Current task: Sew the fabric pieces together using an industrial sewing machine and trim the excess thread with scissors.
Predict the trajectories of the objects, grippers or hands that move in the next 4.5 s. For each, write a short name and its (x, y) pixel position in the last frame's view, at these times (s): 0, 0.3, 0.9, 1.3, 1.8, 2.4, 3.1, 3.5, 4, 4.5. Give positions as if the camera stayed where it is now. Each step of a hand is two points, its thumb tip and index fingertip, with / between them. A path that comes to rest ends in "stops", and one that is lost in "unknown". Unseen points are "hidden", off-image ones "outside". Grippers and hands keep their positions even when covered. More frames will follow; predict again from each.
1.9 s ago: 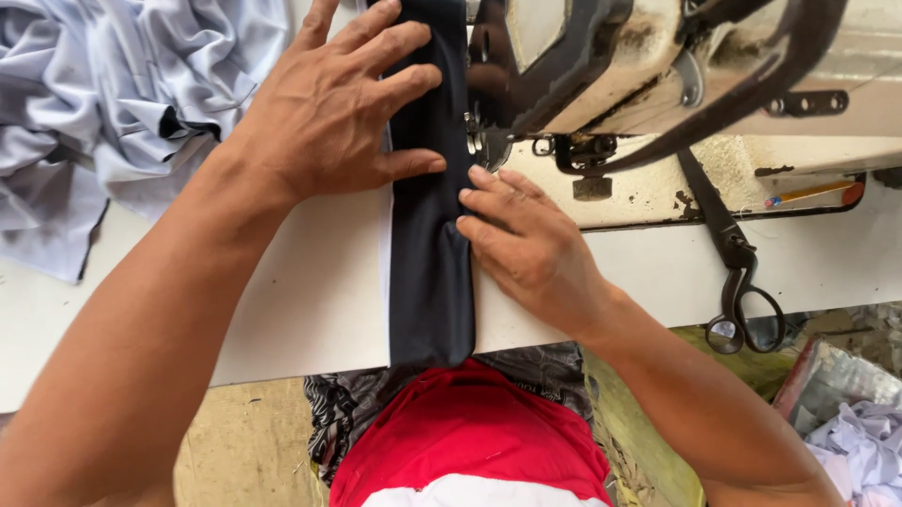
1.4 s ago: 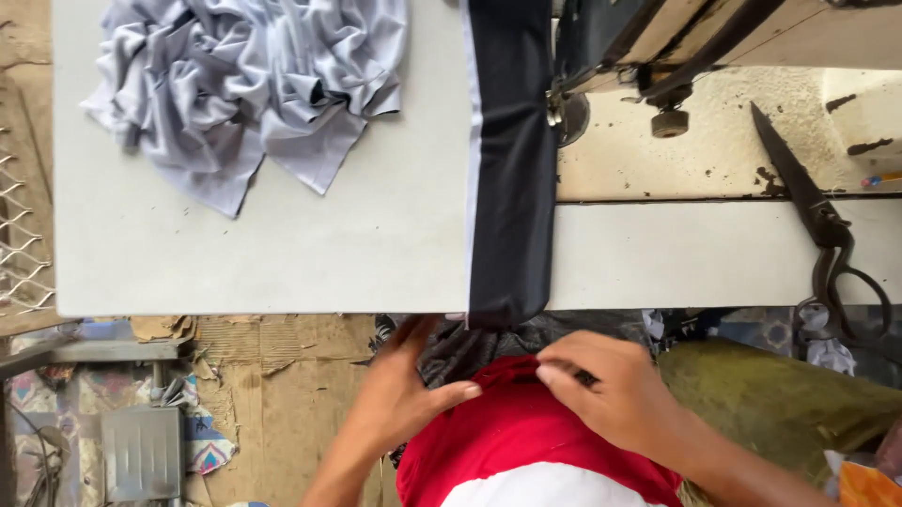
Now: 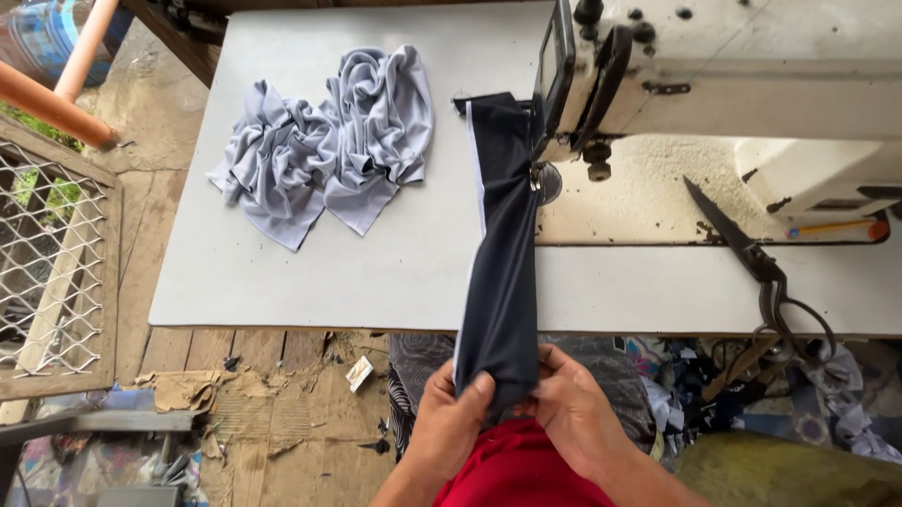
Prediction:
dark navy fabric strip with pale edge: (503, 253) (501, 247) (507, 246) (509, 248) (510, 252) (511, 252) (509, 256) (516, 254) (508, 244) (512, 237)
left hand: (489, 379)/(488, 382) (488, 386)/(492, 391) (483, 364)/(493, 369) (491, 377)/(525, 309) (484, 401)/(449, 385) (517, 396)/(513, 381) (490, 369)/(490, 361) (479, 279)/(472, 288) (474, 173)/(484, 136) (526, 392)/(524, 376)
right hand: (530, 386)/(522, 360) (529, 350)/(535, 358) (549, 365)/(563, 332) (550, 397)/(540, 379) (539, 422)/(530, 412) (546, 417)/(549, 375) (521, 419)/(531, 439) (538, 412)/(540, 423) (521, 415)/(541, 428) (524, 404)/(532, 429)

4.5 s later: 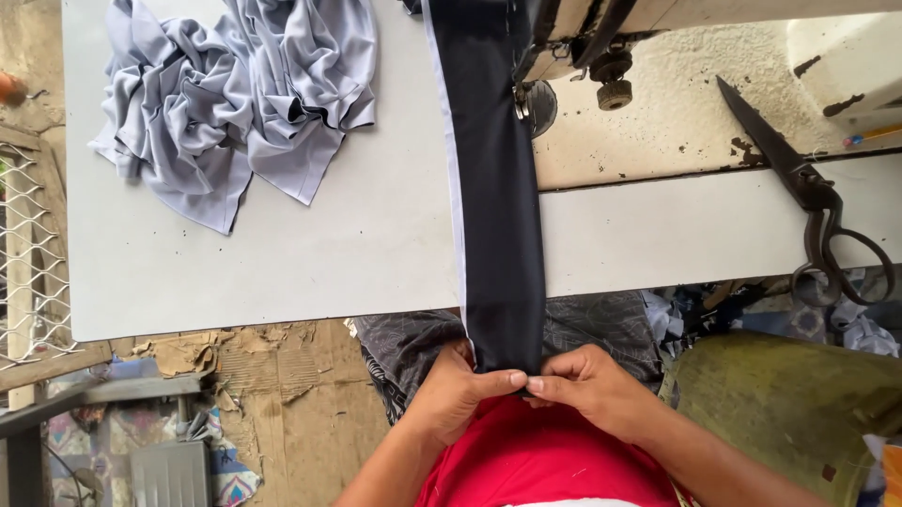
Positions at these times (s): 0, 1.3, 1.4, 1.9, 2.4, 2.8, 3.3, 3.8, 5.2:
dark navy fabric strip with pale edge: (496, 190) (498, 198) (497, 198) (493, 193) (494, 192) (491, 198) (486, 197) (484, 190) (488, 154)
left hand: (527, 381)/(523, 355) (525, 402)/(528, 392) (525, 403)/(531, 381) (522, 402)/(523, 384) (514, 276)/(513, 247) (509, 301)/(523, 268) (506, 311)/(521, 277) (501, 296)/(517, 262) (501, 213)/(511, 158)
right hand: (525, 384)/(537, 410) (535, 390)/(548, 423) (535, 391)/(544, 418) (548, 417)/(527, 401) (528, 421)/(511, 410) (537, 446)/(512, 411) (518, 439)/(504, 408) (514, 415)/(502, 392) (518, 298)/(512, 292)

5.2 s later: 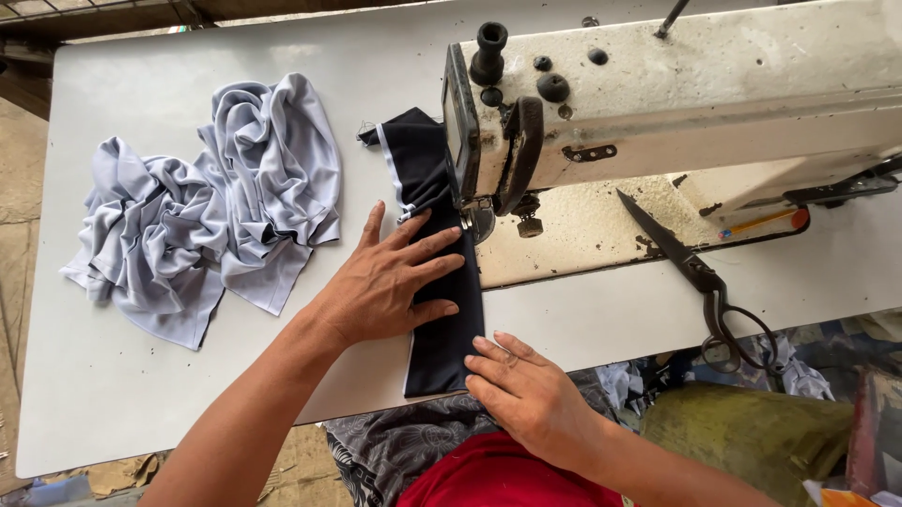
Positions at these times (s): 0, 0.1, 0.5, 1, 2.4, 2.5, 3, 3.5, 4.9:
dark navy fabric strip with pale edge: (441, 261) (439, 253) (438, 239) (428, 208) (424, 182) (423, 180) (422, 184) (420, 169) (418, 158)
left hand: (456, 310)/(461, 261) (454, 302)/(459, 253) (451, 273)/(457, 228) (452, 231)/(451, 188) (460, 274)/(457, 275) (460, 280)/(457, 283) (454, 298)/(466, 286) (462, 276)/(467, 251) (456, 240)/(457, 220)
right hand: (476, 388)/(470, 382) (475, 382)/(468, 374) (470, 351)/(466, 344) (462, 303)/(459, 295) (477, 269)/(480, 265) (478, 273)/(483, 272) (479, 300)/(482, 285) (469, 270)/(470, 253) (474, 267)/(478, 245)

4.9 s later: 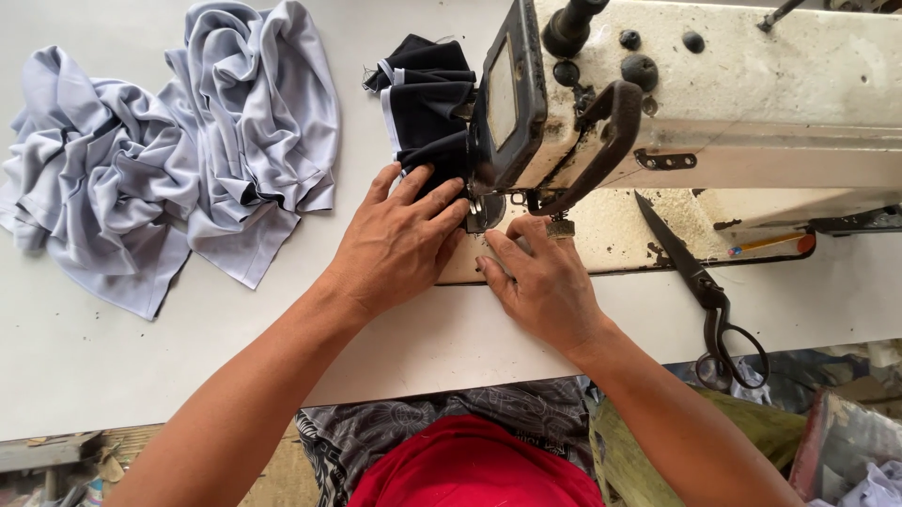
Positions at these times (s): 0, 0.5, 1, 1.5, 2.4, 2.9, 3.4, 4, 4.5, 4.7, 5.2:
dark navy fabric strip with pale edge: (431, 130) (430, 123) (426, 151) (420, 149) (421, 152) (422, 149) (419, 147) (420, 148) (421, 153) (419, 152) (424, 141)
left hand: (463, 228)/(466, 206) (457, 221)/(464, 208) (449, 230)/(443, 193) (461, 243)/(475, 224) (467, 255)/(472, 248) (471, 255)/(469, 252) (474, 252)/(467, 246) (466, 251)/(468, 251) (473, 276)/(476, 271) (466, 298)/(477, 275) (467, 284)/(482, 241)
right hand: (478, 260)/(485, 236) (481, 259)/(486, 238) (491, 253)/(494, 238) (496, 256)/(483, 242) (498, 256)/(485, 233) (481, 266)/(486, 263) (495, 258)/(493, 262) (486, 252)/(489, 249) (474, 289)/(481, 276) (475, 297)/(479, 276) (483, 267)/(484, 252)

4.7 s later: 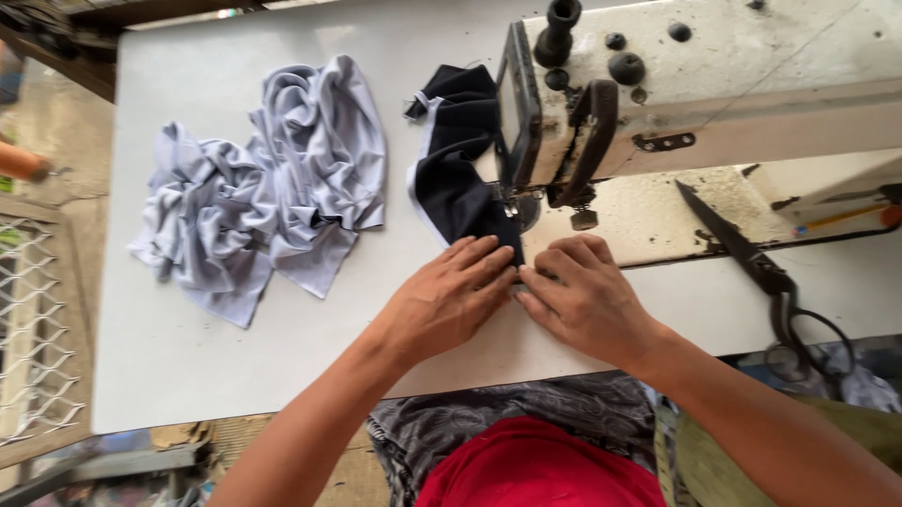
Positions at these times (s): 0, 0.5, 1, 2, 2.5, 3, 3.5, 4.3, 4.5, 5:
dark navy fabric strip with pale edge: (455, 166) (460, 156) (460, 147) (471, 143) (458, 279) (472, 279) (499, 323) (499, 333) (497, 314) (501, 316)
left hand: (508, 294)/(517, 272) (510, 282)/(521, 241) (511, 264)/(515, 218) (476, 201)/(469, 160) (512, 271)/(510, 237) (485, 288)/(477, 238) (484, 324)/(487, 283) (493, 336)/(484, 267) (489, 370)/(476, 288) (504, 307)/(483, 243)
right hand: (518, 293)/(521, 274) (525, 266)/(525, 252) (521, 258)/(518, 232) (526, 256)/(527, 239) (542, 247)/(528, 241) (535, 267)/(520, 259) (551, 338)/(531, 328) (552, 428)/(561, 419) (555, 386)/(522, 371) (536, 444)/(537, 387)

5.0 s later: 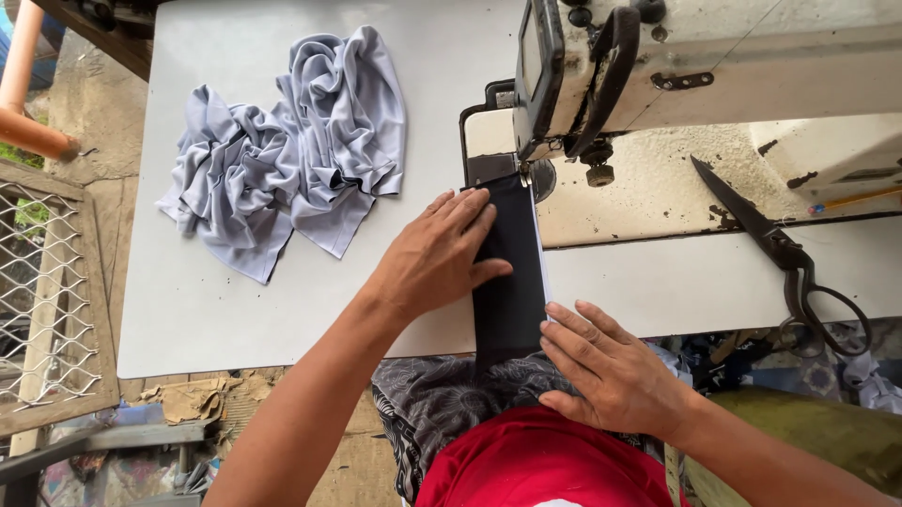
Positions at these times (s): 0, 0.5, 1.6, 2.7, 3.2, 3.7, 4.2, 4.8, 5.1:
dark navy fabric strip with pale edge: (507, 275) (509, 262) (500, 215) (498, 208) (499, 209) (497, 185) (494, 183) (490, 154) (493, 144)
left hand: (511, 267)/(492, 205) (512, 327)/(522, 251) (508, 269)/(504, 209) (499, 248)/(494, 194) (502, 301)/(487, 245) (489, 239)/(486, 180) (489, 344)/(505, 290) (511, 285)/(521, 229) (516, 252)/(518, 204)
right hand: (538, 398)/(541, 343) (542, 397)/(542, 343) (539, 355)/(536, 289) (535, 313)/(535, 244) (537, 346)/(534, 284) (525, 273)/(529, 217) (524, 367)/(530, 301) (519, 297)/(530, 243) (521, 260)/(531, 210)

